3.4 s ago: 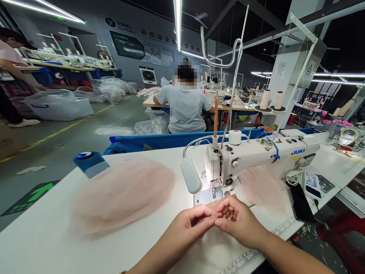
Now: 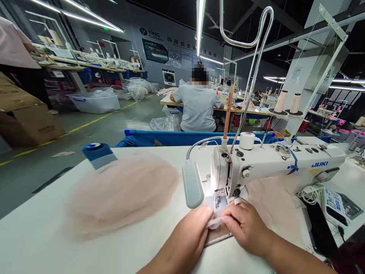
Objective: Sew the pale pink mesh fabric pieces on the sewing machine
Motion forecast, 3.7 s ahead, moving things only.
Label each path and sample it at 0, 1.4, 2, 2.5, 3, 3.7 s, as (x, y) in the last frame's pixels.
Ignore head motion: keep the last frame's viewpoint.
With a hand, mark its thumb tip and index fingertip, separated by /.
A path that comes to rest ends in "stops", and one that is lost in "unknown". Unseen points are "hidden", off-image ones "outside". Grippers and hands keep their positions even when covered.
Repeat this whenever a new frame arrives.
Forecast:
pale pink mesh fabric piece: (216, 224) (218, 226) (218, 224) (217, 218) (217, 216) (214, 220)
right hand: (224, 217)/(224, 226) (226, 232)/(226, 235) (226, 228)/(225, 234) (228, 220)/(219, 222) (229, 216)/(218, 215) (226, 220)/(226, 224)

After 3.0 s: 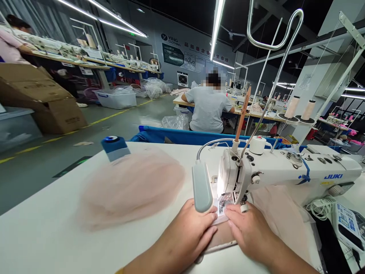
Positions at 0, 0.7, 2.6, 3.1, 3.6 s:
pale pink mesh fabric piece: (221, 221) (218, 225) (225, 232) stops
left hand: (211, 221)/(216, 226) (210, 218)/(205, 229) (213, 234)/(220, 242) (211, 231)/(219, 240) (210, 225)/(217, 235)
right hand: (233, 222)/(222, 220) (230, 226)/(229, 230) (237, 234)/(225, 233) (233, 234)/(223, 233) (233, 231)/(221, 230)

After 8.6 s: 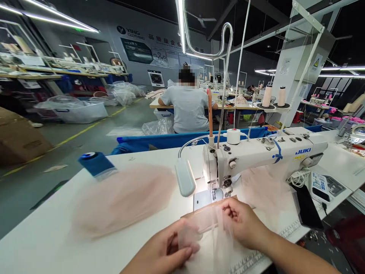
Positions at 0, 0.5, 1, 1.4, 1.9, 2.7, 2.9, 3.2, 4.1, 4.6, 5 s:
pale pink mesh fabric piece: (210, 236) (215, 235) (214, 225) (215, 232) (215, 233) (216, 237) stops
left hand: (200, 251)/(197, 242) (213, 225)/(201, 231) unknown
right hand: (217, 224)/(215, 219) (225, 229)/(220, 243) (212, 221)/(212, 209) (214, 219)/(213, 213) (213, 217)/(215, 216) (215, 216)/(217, 220) (216, 215)/(217, 220) (216, 216)/(217, 221) (216, 215)/(217, 221) stops

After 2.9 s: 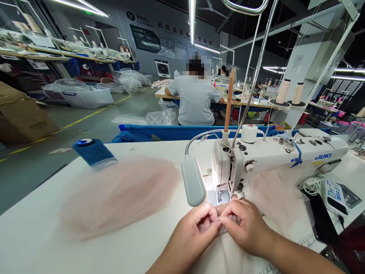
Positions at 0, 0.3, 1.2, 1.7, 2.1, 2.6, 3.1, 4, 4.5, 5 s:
pale pink mesh fabric piece: (224, 245) (224, 244) (225, 243) (224, 245) (224, 247) (223, 247) (224, 247) (226, 243) (226, 237) (227, 235)
right hand: (223, 219)/(225, 226) (223, 221)/(225, 226) (223, 220)/(224, 226) (225, 218)/(226, 226) (225, 218)/(227, 227) (225, 219)/(227, 228) (226, 220)/(227, 227) (223, 223)/(226, 225) (224, 212)/(224, 214) (230, 214)/(221, 221)

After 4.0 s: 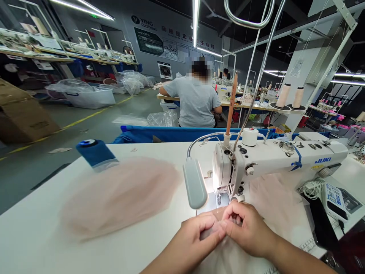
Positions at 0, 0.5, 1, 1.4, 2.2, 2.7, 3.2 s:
pale pink mesh fabric piece: (225, 247) (225, 240) (227, 238) (226, 228) (220, 223) (221, 214) (221, 220)
left hand: (224, 224)/(207, 244) (214, 222)/(217, 235) (213, 223)/(219, 229) (213, 220)/(219, 218) unknown
right hand: (222, 226)/(225, 228) (224, 214)/(224, 217) (229, 217)/(221, 224) (230, 212)/(222, 213) (227, 245)/(229, 237) (231, 206)/(229, 214) (227, 220)/(235, 226)

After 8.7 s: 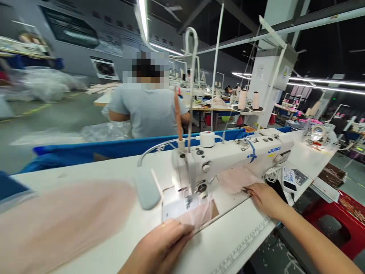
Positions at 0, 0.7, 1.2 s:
small black thread snips: (247, 190) (207, 228) (231, 209)
right hand: (251, 194)/(245, 194) (202, 240)/(207, 233) (226, 212)/(227, 206)

